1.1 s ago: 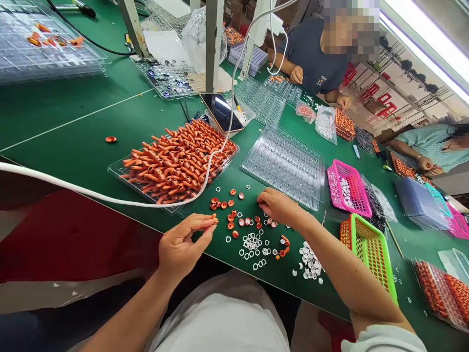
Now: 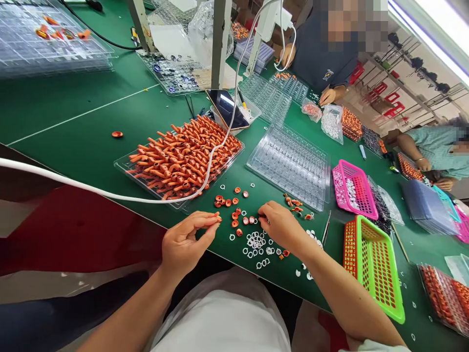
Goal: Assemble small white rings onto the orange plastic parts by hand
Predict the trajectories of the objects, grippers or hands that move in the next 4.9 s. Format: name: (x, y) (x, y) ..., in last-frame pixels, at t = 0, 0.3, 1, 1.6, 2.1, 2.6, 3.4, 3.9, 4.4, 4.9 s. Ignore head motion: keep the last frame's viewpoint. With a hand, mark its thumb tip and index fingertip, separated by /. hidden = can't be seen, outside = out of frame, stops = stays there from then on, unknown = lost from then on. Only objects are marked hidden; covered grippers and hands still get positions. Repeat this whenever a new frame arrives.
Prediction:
right hand: (263, 218)/(260, 217) (264, 216)/(260, 217) (266, 225)/(261, 225) (290, 227)/(274, 217) (282, 223)/(267, 216) (281, 226)/(267, 219) (280, 232)/(263, 224) (264, 221)/(248, 211) (272, 227)/(261, 216) (242, 235)/(238, 237)

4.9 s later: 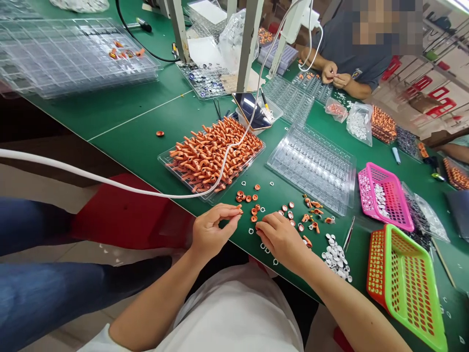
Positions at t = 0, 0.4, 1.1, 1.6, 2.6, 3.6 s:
small orange plastic part: (240, 207) (239, 208) (239, 208) (239, 207) (238, 207) (285, 310)
round orange cap: (257, 227) (256, 228) (256, 228) (264, 217) hidden hidden
left hand: (238, 218)/(240, 215) (239, 218)/(240, 214) (239, 218)/(240, 214) (239, 217)/(239, 213) (238, 217)/(239, 213) (285, 316)/(289, 322)
right hand: (260, 230)/(257, 231) (257, 231)/(257, 228) (258, 229)/(259, 234) (270, 217)/(265, 217) (267, 224)/(261, 222) (291, 237)/(283, 228)

